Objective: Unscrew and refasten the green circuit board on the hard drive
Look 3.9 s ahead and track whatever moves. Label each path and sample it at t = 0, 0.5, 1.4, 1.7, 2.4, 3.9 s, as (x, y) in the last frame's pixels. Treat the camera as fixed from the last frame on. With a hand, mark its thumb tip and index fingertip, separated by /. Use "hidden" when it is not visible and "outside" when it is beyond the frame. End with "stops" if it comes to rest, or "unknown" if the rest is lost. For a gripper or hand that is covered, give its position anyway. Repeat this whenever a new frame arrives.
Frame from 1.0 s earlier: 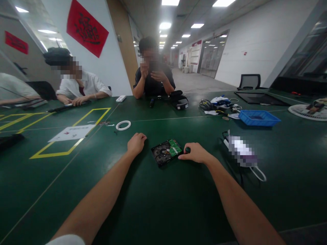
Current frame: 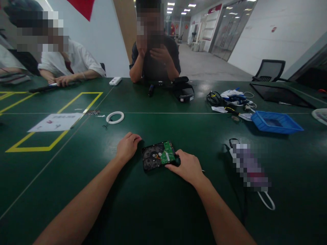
hard drive with green circuit board: (159, 155) (158, 153) (157, 151) (157, 152) (157, 151) (155, 150)
screwdriver with dark green handle: (178, 161) (177, 160) (175, 160) (180, 158) (189, 156) hidden
left hand: (140, 138)/(140, 139) (141, 137)/(142, 138) (142, 138)/(143, 139) (138, 138)/(140, 139) (139, 137)/(141, 137) (169, 157)/(170, 157)
right hand: (167, 164)/(175, 156) (166, 162)/(174, 155) (164, 162)/(173, 154) (169, 158)/(173, 153) (177, 143)/(178, 150) (178, 146)/(180, 152)

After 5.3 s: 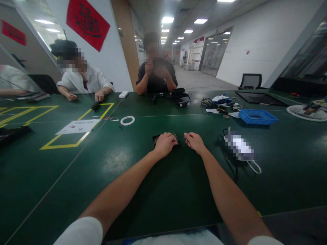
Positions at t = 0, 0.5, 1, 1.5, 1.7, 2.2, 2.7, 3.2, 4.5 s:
left hand: (176, 141)/(175, 142) (177, 142)/(177, 143) (177, 142)/(177, 144) (176, 141)/(176, 142) (177, 141)/(176, 142) (177, 142)/(176, 143) (177, 142)/(176, 144) (177, 142)/(176, 143) (173, 149)/(175, 145)
right hand: (185, 133)/(185, 138) (184, 134)/(185, 139) (184, 134)/(185, 138) (184, 133)/(185, 138) (184, 134)/(185, 139) (184, 134)/(185, 138) (185, 133)/(185, 138) (184, 133)/(185, 138) (190, 134)/(194, 129)

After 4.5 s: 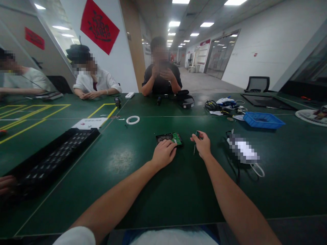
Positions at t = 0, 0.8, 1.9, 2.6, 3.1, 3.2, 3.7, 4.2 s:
hard drive with green circuit board: (169, 140) (168, 140) (168, 140) (168, 140) (168, 140) (168, 140) (171, 143) (175, 150)
screwdriver with dark green handle: (197, 140) (198, 139) (193, 130) (186, 133) (186, 132) (187, 131) (190, 130) (192, 130)
left hand: (176, 149)/(178, 145) (176, 150)/(176, 144) (176, 150)/(175, 144) (176, 150)/(175, 145) (175, 148)/(175, 142) (172, 144)/(172, 138) (167, 136)/(162, 136) (165, 140)/(166, 137)
right hand: (193, 135)/(196, 130) (196, 133)/(202, 129) (191, 127)/(201, 120) (184, 134)/(191, 123) (184, 134)/(188, 123) (185, 133)/(189, 122) (188, 133)/(191, 121) (190, 133)/(194, 121)

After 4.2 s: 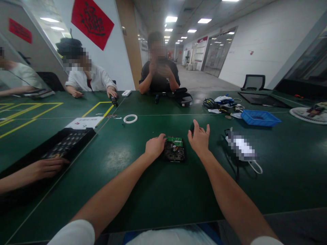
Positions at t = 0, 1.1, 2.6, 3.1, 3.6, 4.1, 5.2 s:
hard drive with green circuit board: (175, 149) (178, 149) (180, 146) (178, 146) (178, 145) (178, 140) (177, 140)
screwdriver with dark green handle: (192, 129) (191, 129) (193, 127) (175, 128) (161, 127) stops
left hand: (165, 139)/(165, 136) (168, 151)/(176, 143) (179, 148)/(171, 142) (175, 129)/(176, 124) (166, 129)/(163, 128) (165, 127)/(162, 123) (167, 127)/(166, 115)
right hand: (190, 132)/(194, 120) (188, 131)/(194, 120) (191, 128)/(199, 121) (180, 131)/(184, 125) (180, 151)/(185, 135) (187, 143)/(187, 132) (174, 138)/(186, 131)

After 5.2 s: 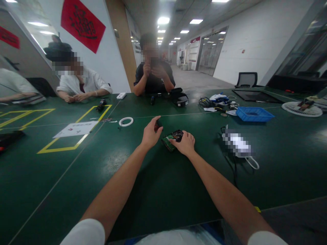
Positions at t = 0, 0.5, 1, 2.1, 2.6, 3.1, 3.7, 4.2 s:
left hand: (162, 127)/(161, 116) (164, 123)/(164, 120) (161, 121)/(163, 119) (163, 121)/(164, 120) (161, 121)/(165, 122) (161, 121)/(162, 121) (163, 122)/(166, 122) (160, 120)/(163, 122)

